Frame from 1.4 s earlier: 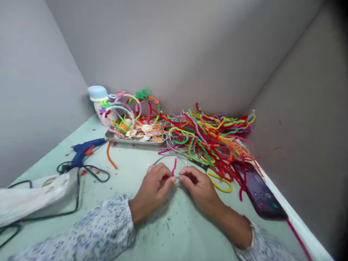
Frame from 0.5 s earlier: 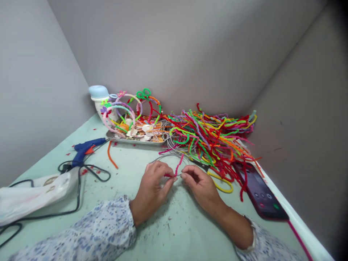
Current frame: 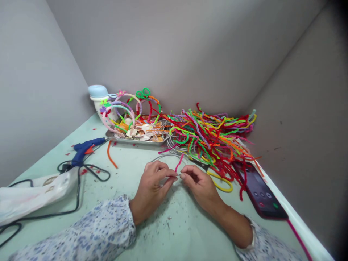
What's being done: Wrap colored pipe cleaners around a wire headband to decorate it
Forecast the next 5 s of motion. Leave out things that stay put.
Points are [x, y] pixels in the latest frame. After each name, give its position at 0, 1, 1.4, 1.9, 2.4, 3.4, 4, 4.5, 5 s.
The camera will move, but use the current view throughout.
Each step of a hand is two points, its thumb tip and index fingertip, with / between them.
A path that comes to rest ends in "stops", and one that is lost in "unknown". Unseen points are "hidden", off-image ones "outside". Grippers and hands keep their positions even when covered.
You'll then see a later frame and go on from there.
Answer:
magenta pipe cleaner: [176, 171] [175, 171] [174, 172] [175, 174] [175, 174] [176, 180] [178, 184] [177, 186] [177, 183]
left hand: [174, 178]/[178, 175] [174, 178]/[176, 176] [175, 177]/[176, 174] [175, 178]/[176, 178] [175, 177]/[175, 177] [175, 176]/[175, 181] stops

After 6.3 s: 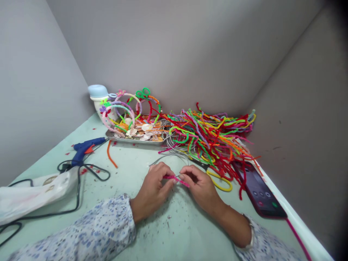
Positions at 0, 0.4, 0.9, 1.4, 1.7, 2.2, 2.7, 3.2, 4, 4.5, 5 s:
magenta pipe cleaner: [177, 179] [176, 176] [176, 174] [174, 173] [175, 173] [174, 172] [175, 173] [176, 172] [176, 170] [177, 171] [176, 176]
left hand: [175, 179]/[174, 181] [176, 179]/[172, 183] [176, 178]/[173, 182] [175, 177]/[170, 185] [175, 176]/[172, 182] [173, 174]/[170, 184] [174, 176]/[175, 173] [174, 177]/[177, 175] [175, 177]/[177, 173] [175, 178]/[178, 174] [175, 177]/[176, 178]

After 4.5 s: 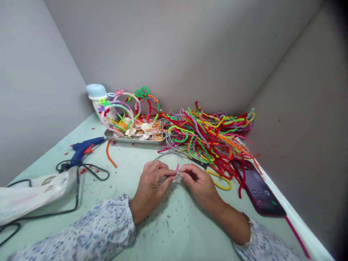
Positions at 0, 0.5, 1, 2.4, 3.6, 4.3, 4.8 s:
magenta pipe cleaner: [176, 170] [175, 175] [175, 175] [178, 180] [176, 184] [175, 181] [176, 179]
left hand: [175, 177]/[177, 173] [175, 176]/[175, 177] [175, 177]/[176, 177] [175, 175]/[176, 180] stops

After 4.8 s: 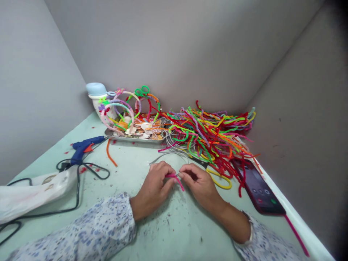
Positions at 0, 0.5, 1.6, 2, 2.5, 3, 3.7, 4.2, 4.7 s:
magenta pipe cleaner: [176, 178] [174, 175] [174, 172] [174, 172] [173, 172] [172, 171] [174, 173] [175, 170] [176, 168]
left hand: [176, 178]/[176, 181] [176, 176]/[175, 180] [176, 176]/[172, 182] [176, 175]/[173, 181] [175, 175]/[172, 182] [175, 176]/[170, 184] [173, 176]/[174, 174] [174, 176]/[177, 173] [174, 175]/[177, 171]

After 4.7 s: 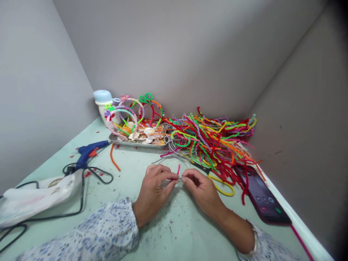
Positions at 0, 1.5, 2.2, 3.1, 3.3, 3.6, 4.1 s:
magenta pipe cleaner: [178, 173] [177, 182] [177, 182] [178, 187] stops
left hand: [176, 180]/[179, 177] [176, 180]/[177, 183] [177, 181]/[176, 184] [177, 179]/[176, 188] [177, 179]/[176, 188] [177, 179]/[176, 188] [176, 182]/[177, 191]

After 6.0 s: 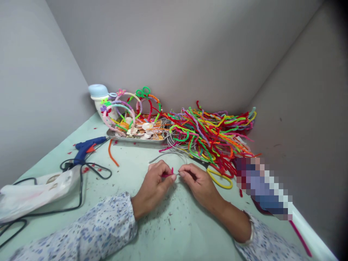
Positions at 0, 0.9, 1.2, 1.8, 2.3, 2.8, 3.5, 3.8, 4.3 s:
left hand: [175, 175]/[171, 179] [174, 175]/[169, 181] [175, 175]/[169, 181] [175, 171]/[170, 182] [174, 176]/[173, 173] [175, 175]/[175, 173] [176, 174]/[176, 171] [176, 175]/[178, 171] [176, 174]/[176, 176]

